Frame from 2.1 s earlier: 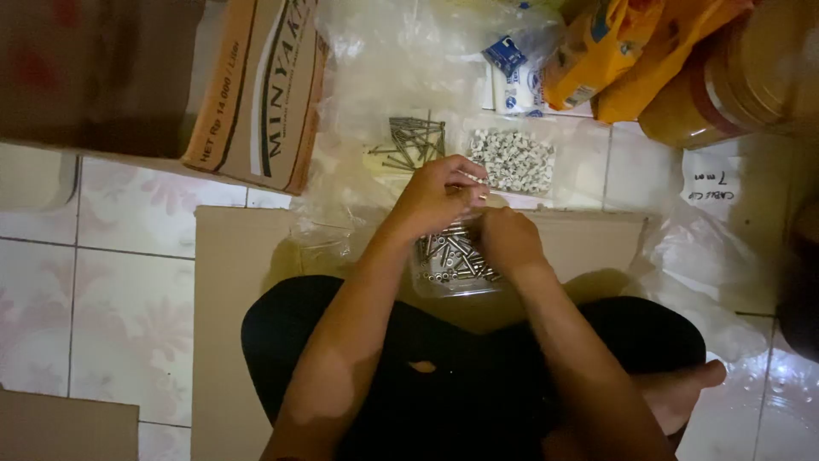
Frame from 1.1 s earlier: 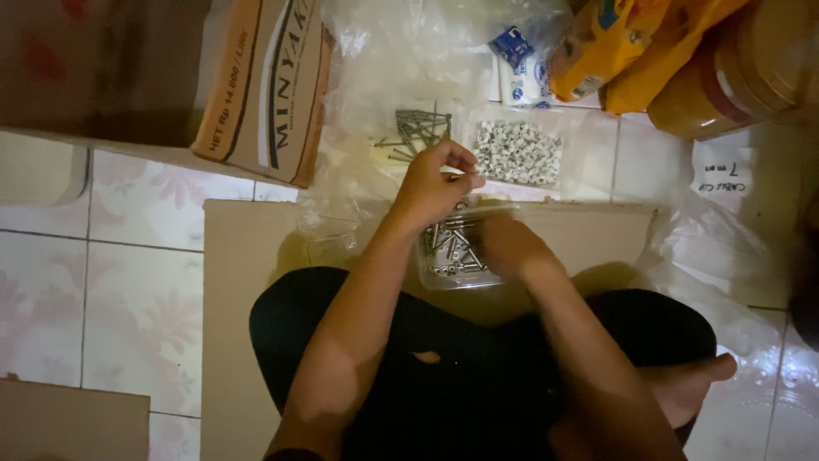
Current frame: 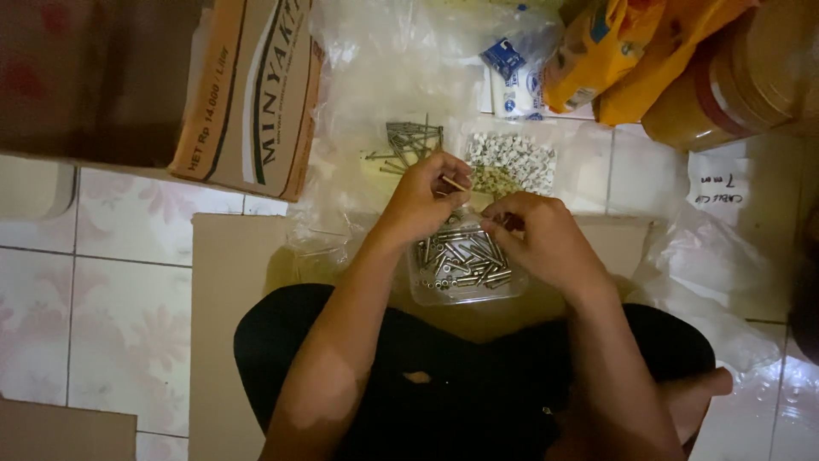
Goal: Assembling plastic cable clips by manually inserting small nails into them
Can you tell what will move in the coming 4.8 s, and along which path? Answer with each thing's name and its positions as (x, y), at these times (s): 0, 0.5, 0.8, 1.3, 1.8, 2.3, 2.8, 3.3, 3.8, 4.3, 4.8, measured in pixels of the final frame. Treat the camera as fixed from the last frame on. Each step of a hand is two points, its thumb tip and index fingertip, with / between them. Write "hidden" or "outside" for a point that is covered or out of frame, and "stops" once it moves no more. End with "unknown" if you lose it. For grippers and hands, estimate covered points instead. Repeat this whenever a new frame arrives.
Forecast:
long metal bolt: (454, 184) (463, 186) (466, 185) (476, 195) (474, 197) (457, 171) (462, 176) (463, 181) (464, 180) (462, 174) (466, 164)
small metal washer: (484, 219) (496, 198) (495, 197) (491, 202) (479, 185) (468, 168) (474, 173) (475, 177) (475, 177) (472, 170) hidden
left hand: (466, 197)/(465, 170) (466, 195)/(468, 171) (465, 193)/(466, 166) (474, 206)/(475, 174) (492, 205)/(487, 188) (476, 182)/(466, 164) (479, 188)/(471, 168) (482, 197)/(476, 176) (481, 193)/(476, 175) (477, 190)/(474, 169) (477, 181)/(475, 159)
right hand: (491, 225)/(485, 217) (505, 204)/(501, 197) (505, 208)/(497, 196) (497, 209)/(493, 200) (487, 208)/(500, 203) (475, 245)/(471, 242) (447, 257)/(445, 256) (436, 264)/(435, 267) (438, 270)/(440, 266) (480, 250)/(467, 238) (487, 165)/(484, 154)

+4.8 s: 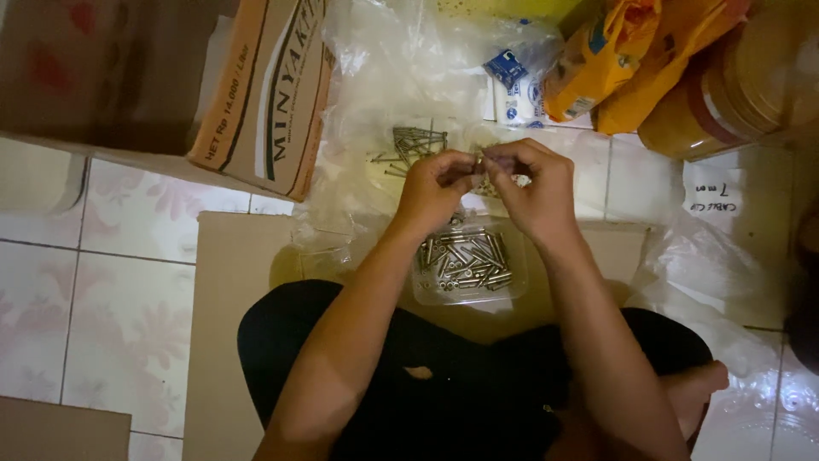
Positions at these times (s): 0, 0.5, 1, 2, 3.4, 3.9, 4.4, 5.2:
long metal bolt: (470, 165) (467, 159) (475, 166) (464, 165) (464, 211) (459, 247) stops
small metal nut: (480, 158) (473, 151) (485, 163) (473, 160) (469, 211) hidden hidden hidden
left hand: (480, 182)/(478, 161) (477, 176)/(479, 154) (476, 180)/(477, 159) (475, 178)/(473, 157) (465, 227)/(469, 212) (461, 262)/(460, 255) (444, 264)/(448, 264) (447, 262)/(449, 263)
right hand: (490, 164)/(487, 154) (480, 152)/(476, 147) (487, 171)/(489, 148) (455, 262)/(466, 250) (472, 251)/(471, 254) (480, 258)/(480, 263) (478, 257)/(478, 263) (465, 262)/(467, 269)

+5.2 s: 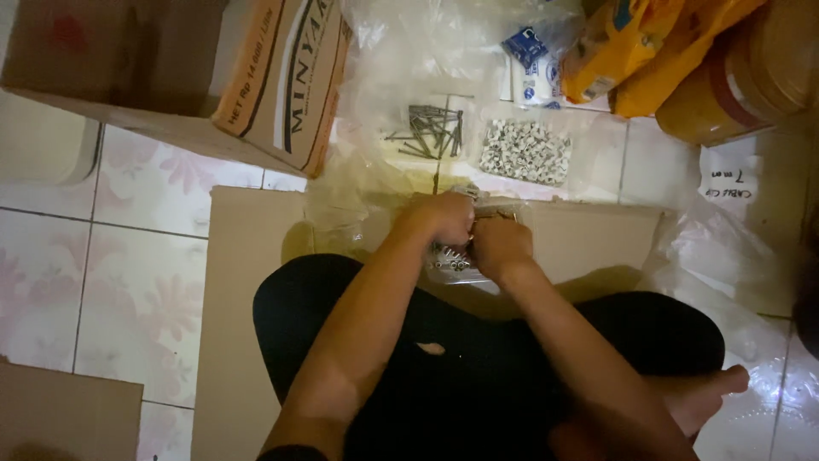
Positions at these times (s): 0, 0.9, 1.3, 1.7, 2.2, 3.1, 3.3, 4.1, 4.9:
long metal bolt: (470, 230) (477, 215) (471, 218) (468, 216) (479, 165) (479, 159) (481, 152) (478, 141) (471, 137)
small metal washer: hidden hidden hidden hidden (492, 179) (489, 155) (490, 147) (486, 139) (479, 133)
left hand: (461, 239)/(462, 241) (470, 231)/(474, 224) (462, 234)/(467, 224) (461, 234)/(465, 226) (478, 175)/(486, 160) (482, 172)/(492, 154) (483, 168)/(488, 146) (480, 163)/(486, 146) (474, 154)/(477, 138)
right hand: (478, 240)/(480, 247) (480, 237)/(483, 238) (475, 239)/(476, 241) (479, 242)/(478, 245) (504, 188)/(492, 183) (489, 158)/(491, 147) (493, 151)/(511, 129) (455, 224)/(458, 218) (471, 217)/(471, 209)

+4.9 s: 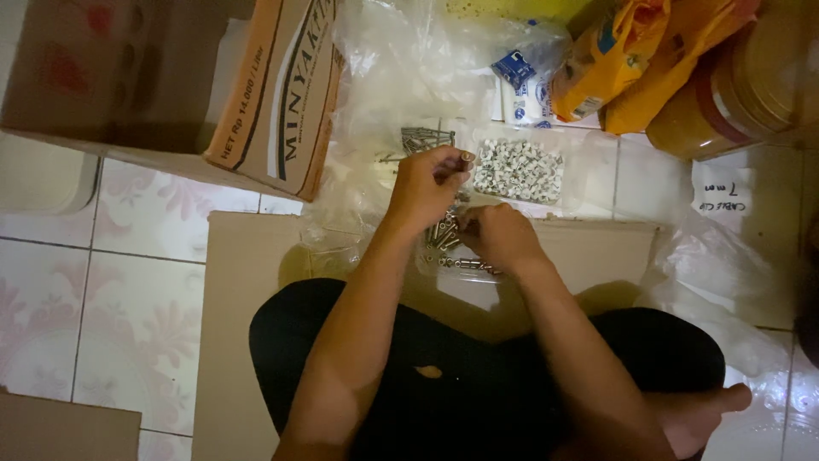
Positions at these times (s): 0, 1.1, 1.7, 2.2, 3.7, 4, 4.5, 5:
long metal bolt: (462, 161) (466, 168) (464, 166) (479, 175) (479, 172) (467, 159) stops
small metal washer: hidden hidden hidden (486, 166) (485, 169) (473, 156) stops
left hand: (465, 178)/(469, 162) (472, 183)/(475, 167) (470, 181)/(473, 165) (479, 195)/(485, 180) (472, 190)/(483, 174) (471, 178)/(474, 162) stops
right hand: (466, 238)/(465, 230) (473, 232)/(473, 235) (462, 244)/(459, 238) (491, 173)/(495, 145) (500, 157)/(504, 147) (476, 224)/(478, 218) (463, 235)/(469, 240) (454, 232)/(461, 234)

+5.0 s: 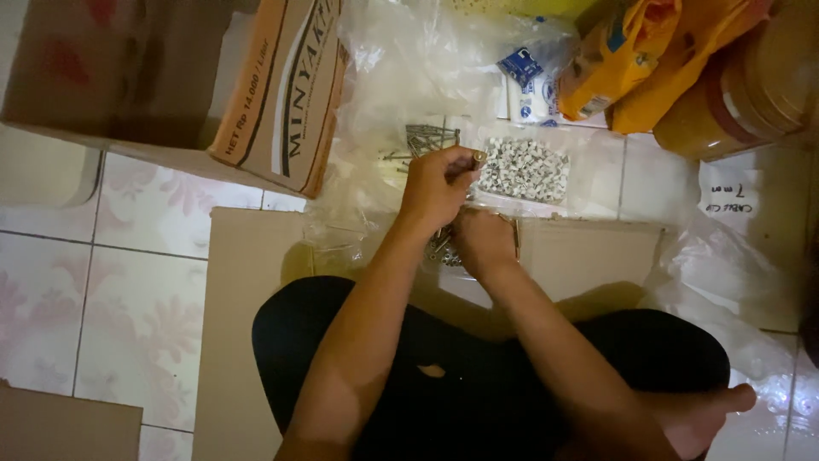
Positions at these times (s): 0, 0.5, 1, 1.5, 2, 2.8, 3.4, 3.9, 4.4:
long metal bolt: (472, 160) (470, 162) (471, 163) (469, 164) (479, 172) (483, 178) stops
left hand: (475, 176)/(480, 162) (477, 180)/(477, 163) (474, 180)/(478, 162) (474, 178)/(476, 160) (477, 190)/(483, 169) (481, 192)/(491, 178) (484, 187)/(489, 177) (485, 189)/(492, 175) (487, 193)/(494, 177)
right hand: (458, 229)/(465, 232) (468, 235)/(468, 242) (457, 235)/(461, 231) (456, 232)/(464, 232) (499, 184)/(505, 165) (490, 183)/(495, 167) (486, 187)/(502, 160) (486, 179)/(496, 164) (485, 181)/(497, 170)

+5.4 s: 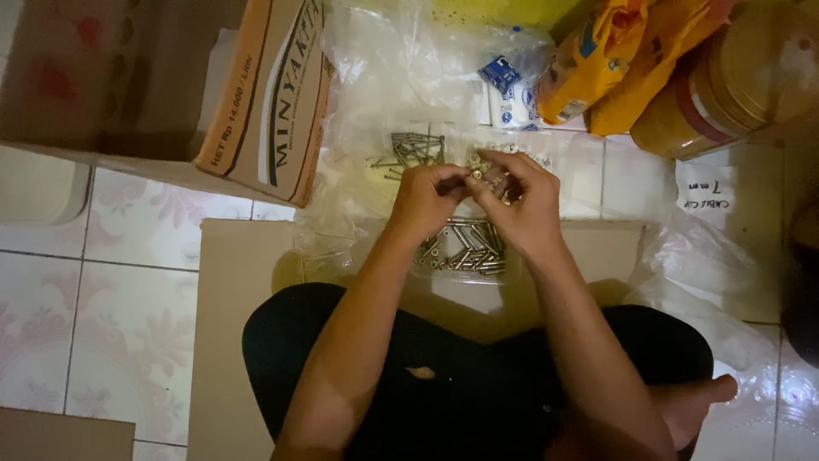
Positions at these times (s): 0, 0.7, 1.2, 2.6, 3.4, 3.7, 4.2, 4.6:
left hand: (468, 191)/(475, 178) (469, 191)/(471, 177) (468, 195)/(474, 181) (465, 201)/(478, 188) (466, 198)/(473, 184) (466, 193)/(473, 178) (433, 187)/(430, 174) (444, 189)/(447, 183)
right hand: (469, 179)/(482, 153) (470, 182)/(484, 155) (473, 181)/(482, 162) (474, 190)/(487, 185) (500, 162)/(482, 186) (474, 190)/(475, 176) stops

